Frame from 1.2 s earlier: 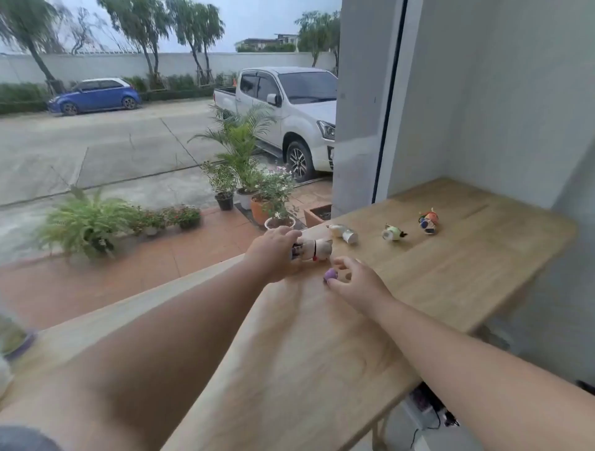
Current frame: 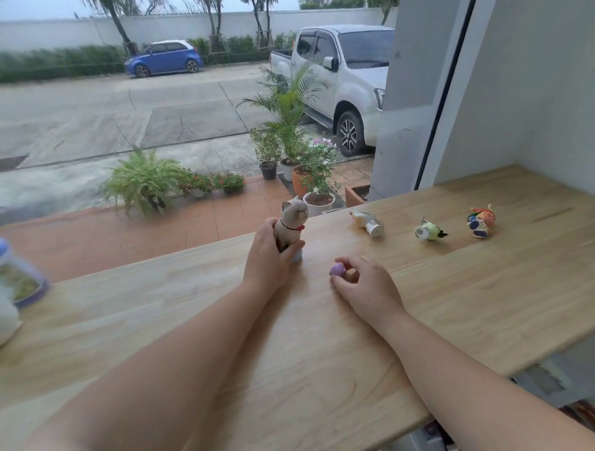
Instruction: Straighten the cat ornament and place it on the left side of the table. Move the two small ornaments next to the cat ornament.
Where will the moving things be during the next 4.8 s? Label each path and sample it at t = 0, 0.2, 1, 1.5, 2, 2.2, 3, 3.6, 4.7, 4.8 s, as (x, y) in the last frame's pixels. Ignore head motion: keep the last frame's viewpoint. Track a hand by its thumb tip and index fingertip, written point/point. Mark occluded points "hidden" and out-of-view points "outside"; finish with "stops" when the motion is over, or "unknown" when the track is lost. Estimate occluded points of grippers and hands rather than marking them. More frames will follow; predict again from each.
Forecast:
cat figurine on blue base: (291, 230) (286, 235) (278, 239) stops
tiny purple figurine: (337, 271) (333, 267) (334, 248) (318, 247) (312, 254) (312, 253) hidden hidden hidden hidden
tan and white bird figurine: (369, 223) (369, 223) (369, 223) (369, 223) (369, 223) (369, 223) (369, 223) (376, 228) (340, 223) (338, 225)
black-tailed bird figurine: (430, 232) (430, 232) (430, 232) (430, 232) (430, 232) (430, 232) (430, 232) (435, 225) (376, 218) (373, 220)
left hand: (301, 243)/(285, 227) (300, 248)/(284, 229) (288, 258)/(280, 233) (288, 259)/(279, 233) (289, 259)/(281, 234) (290, 258)/(282, 234) (364, 211)/(362, 202) (376, 220)/(366, 225) (349, 229)/(335, 216) (347, 230)/(333, 217)
right hand: (334, 275)/(333, 262) (327, 272)/(325, 260) (328, 249)/(325, 233) (314, 252)/(309, 240) (312, 258)/(301, 244) (313, 259)/(303, 242) (434, 214)/(437, 204) (425, 224)/(435, 232) (374, 220)/(374, 208) (372, 224)/(371, 208)

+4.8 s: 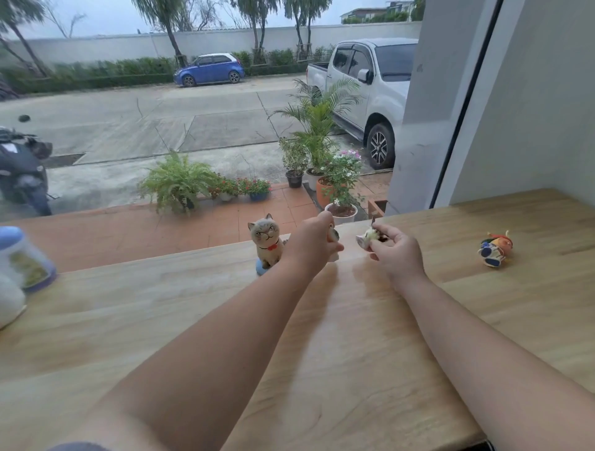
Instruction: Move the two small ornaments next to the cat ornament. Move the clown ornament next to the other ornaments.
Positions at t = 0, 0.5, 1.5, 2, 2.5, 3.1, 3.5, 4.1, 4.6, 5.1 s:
tiny purple figurine: hidden hidden hidden (303, 269) (303, 269) (303, 269) (303, 269) (303, 268) (301, 276) (285, 283)
black-tailed bird figurine: (371, 238) (346, 247) stops
colorful clown figurine with pointed hat: (496, 249) (496, 249) (496, 249) (496, 249) (496, 250) (455, 240) (375, 261) (327, 267) (326, 268) (308, 267)
left hand: (341, 246)/(328, 232) (335, 261)/(324, 244) (341, 252)/(321, 220) (427, 283)/(430, 264) (430, 278)/(422, 255) (417, 284)/(413, 267) (324, 306)/(328, 298) (303, 272)/(298, 253) (299, 276)/(298, 274) (284, 284)/(285, 274)
right hand: (371, 242)/(372, 225) (351, 259)/(341, 243) (360, 263)/(363, 230) (514, 241)/(519, 231) (485, 245)/(493, 259) (439, 246)/(446, 246) (364, 276)/(368, 267) (316, 286)/(323, 275) (324, 290)/(321, 272) (302, 290)/(307, 274)

